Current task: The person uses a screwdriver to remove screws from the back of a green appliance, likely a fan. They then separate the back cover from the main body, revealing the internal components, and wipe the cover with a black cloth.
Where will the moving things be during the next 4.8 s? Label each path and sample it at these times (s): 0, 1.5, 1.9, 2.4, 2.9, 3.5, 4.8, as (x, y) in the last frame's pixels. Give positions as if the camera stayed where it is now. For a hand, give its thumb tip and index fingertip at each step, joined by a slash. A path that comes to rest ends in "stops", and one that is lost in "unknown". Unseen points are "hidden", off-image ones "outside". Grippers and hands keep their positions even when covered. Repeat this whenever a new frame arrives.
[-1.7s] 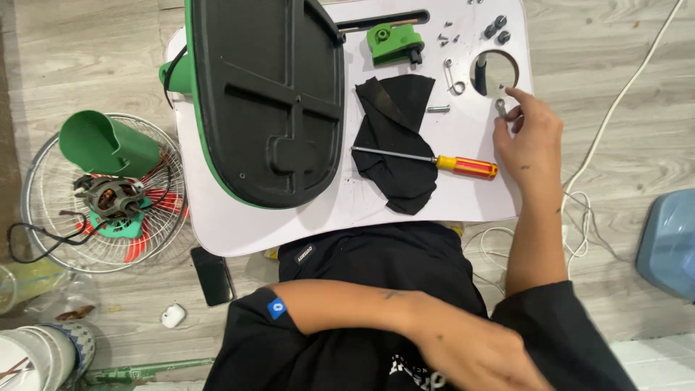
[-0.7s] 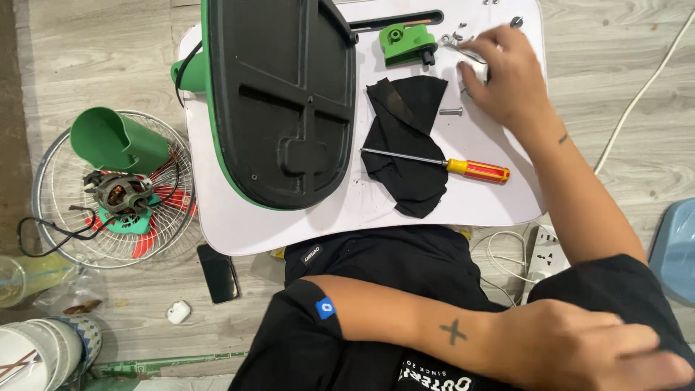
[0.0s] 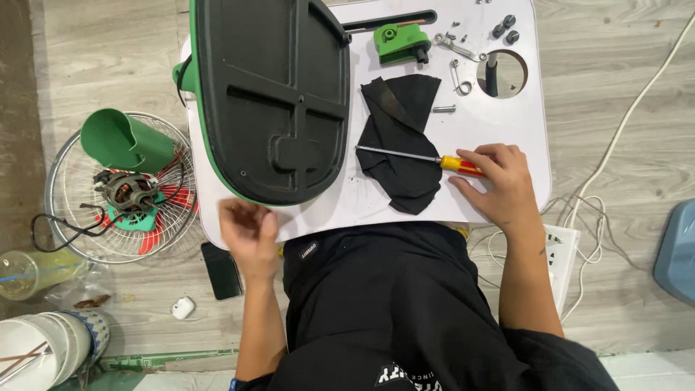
green fan base with black bottom cover: (271, 96) (229, 105) (237, 103) (238, 107) (228, 114) (224, 112) (222, 126)
red and yellow screwdriver: (446, 163) (451, 157) (448, 157) (451, 151) (419, 141) (421, 140) (413, 135)
left hand: (274, 212)/(251, 207) (178, 205)/(183, 214) (174, 212)/(155, 184) (189, 216)/(194, 237) (238, 210)/(195, 179) (263, 183)/(226, 165) (266, 193)/(241, 174)
right hand: (455, 175)/(458, 151) (519, 159)/(498, 174) (451, 164)/(455, 146) (456, 160)/(459, 147) (420, 148)/(428, 135) (421, 149)/(426, 135) (438, 146)/(436, 138)

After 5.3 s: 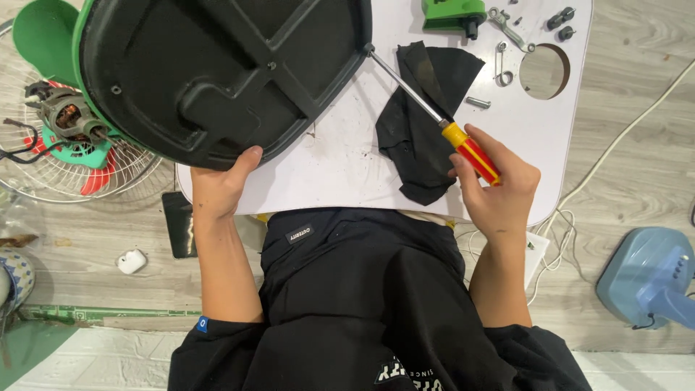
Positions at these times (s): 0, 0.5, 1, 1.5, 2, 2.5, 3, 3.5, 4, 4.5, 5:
green fan base with black bottom cover: (223, 67) (225, 67) (226, 65) (225, 65) (213, 64) (205, 61) (202, 58) (197, 58) stops
red and yellow screwdriver: (451, 131) (454, 123) (450, 123) (456, 119) (459, 120) (452, 119) (462, 114) (464, 114) (460, 116) stops
left hand: (257, 155)/(240, 131) (256, 157)/(244, 130) (257, 155)/(245, 129) (257, 156)/(243, 129) (256, 155)/(241, 126) (256, 155)/(240, 124) (251, 150)/(234, 119) (255, 149)/(236, 115) stops
right hand: (454, 154)/(468, 128) (472, 143)/(462, 108) (456, 141)/(454, 111) (475, 131)/(493, 106) (476, 133)/(492, 134) (461, 141)/(475, 150) (491, 139)/(512, 129) (496, 135)/(510, 128) (484, 132)/(507, 132) (474, 139)/(499, 131) (483, 153)/(517, 138)

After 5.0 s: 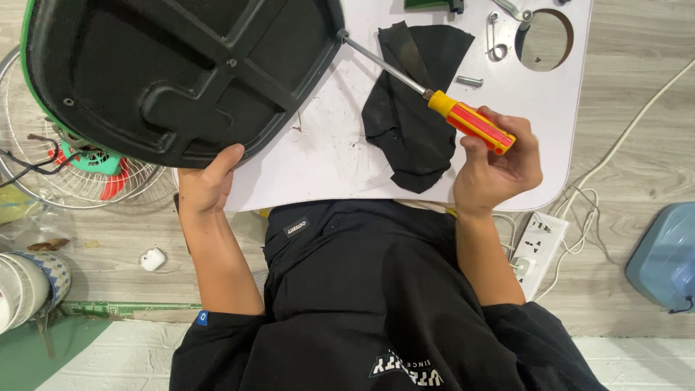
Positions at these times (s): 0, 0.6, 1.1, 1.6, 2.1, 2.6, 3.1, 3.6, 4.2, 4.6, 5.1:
green fan base with black bottom cover: (182, 65) (181, 66) (178, 66) (179, 68) (175, 68) (174, 69) (174, 69) (252, 77) (234, 73) (210, 73) (209, 73)
red and yellow screwdriver: (437, 100) (435, 97) (435, 91) (440, 92) (437, 90) (430, 92) (430, 92) (400, 203) (433, 188) (467, 162) (460, 154)
left hand: (244, 151)/(218, 119) (240, 152)/(218, 121) (238, 151)/(218, 122) (238, 152)/(218, 124) (236, 151)/(214, 122) (233, 151)/(216, 123) (235, 148)/(217, 123) (253, 170)/(238, 139) (248, 167)/(230, 133) (244, 159)/(225, 132) (250, 158)/(219, 126)
right hand: (464, 138)/(502, 118) (460, 129)/(517, 101) (467, 117)/(526, 89) (506, 130)/(531, 87) (485, 131)/(515, 114) (476, 130)/(504, 107) (482, 128)/(492, 108) (421, 156)/(394, 141) (443, 220)/(442, 193) (487, 190)/(503, 173) (481, 183)/(490, 162)

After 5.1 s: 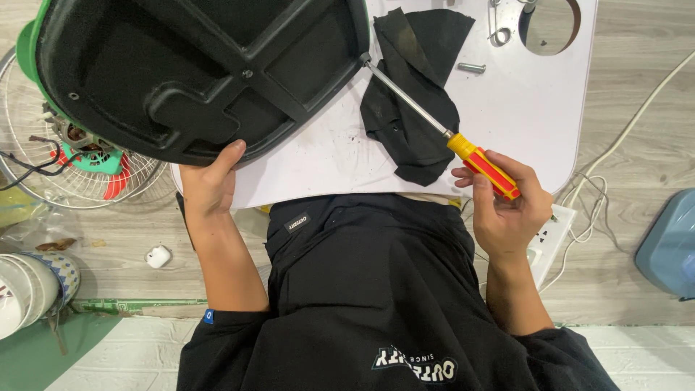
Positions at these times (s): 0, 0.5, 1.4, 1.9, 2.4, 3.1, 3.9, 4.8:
red and yellow screwdriver: (456, 142) (461, 140) (448, 142) (448, 142) (450, 142) (452, 125) (442, 125) (465, 82)
left hand: (246, 151)/(213, 120) (242, 149)/(209, 120) (246, 149)/(221, 120) (248, 149)/(223, 120) (249, 149)/(222, 119) (248, 149)/(224, 120) (253, 148)/(233, 121) (252, 155)/(236, 133)
right hand: (478, 171)/(488, 150) (482, 167)/(490, 146) (461, 170)/(472, 151) (461, 169)/(471, 150) (467, 170)/(476, 149) (479, 148)/(482, 132) (460, 154)/(469, 132) (513, 111)/(555, 90)

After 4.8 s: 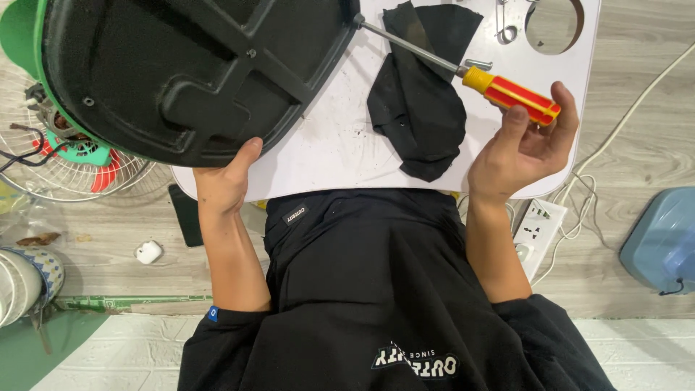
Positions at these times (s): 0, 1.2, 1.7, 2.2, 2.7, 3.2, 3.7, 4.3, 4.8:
green fan base with black bottom cover: (201, 62) (198, 56) (197, 55) (192, 56) (199, 54) (195, 53) stops
red and yellow screwdriver: (472, 76) (462, 72) (462, 69) (457, 70) (466, 73) (463, 73) (458, 70) (456, 74) (454, 68)
left hand: (253, 148)/(236, 125) (260, 143)/(238, 115) (253, 145)/(231, 115) (251, 145)/(229, 116) (259, 139)/(239, 114) (252, 143)/(230, 115) (249, 144)/(224, 110) (255, 140)/(232, 112) (257, 141)/(237, 114)
right hand: (520, 106)/(562, 86) (520, 104)/(559, 75) (503, 98)/(555, 71) (503, 105)/(559, 72) (507, 102)/(549, 73) (500, 105)/(568, 75) (494, 100)/(548, 73) (503, 113)/(558, 73) (502, 108)/(552, 71)

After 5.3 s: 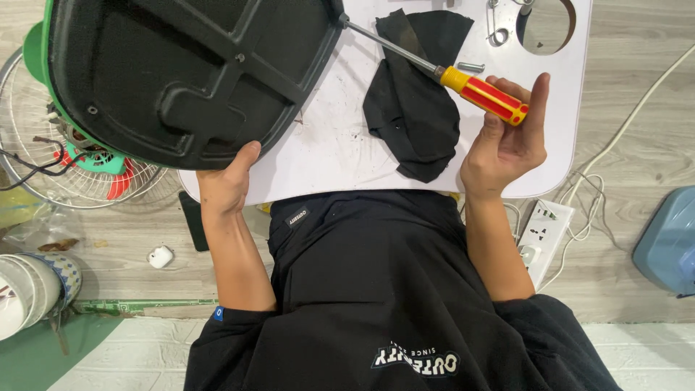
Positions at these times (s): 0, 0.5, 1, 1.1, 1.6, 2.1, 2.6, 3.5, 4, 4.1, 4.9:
right hand: (493, 106)/(549, 73) (491, 118)/(545, 84) (493, 112)/(554, 81) (501, 121)/(549, 87) (489, 107)/(550, 79) (498, 113)/(549, 82) (483, 123)/(530, 93) (491, 105)/(537, 76) (493, 108)/(520, 84) (494, 108)/(552, 76) (495, 106)/(537, 75)

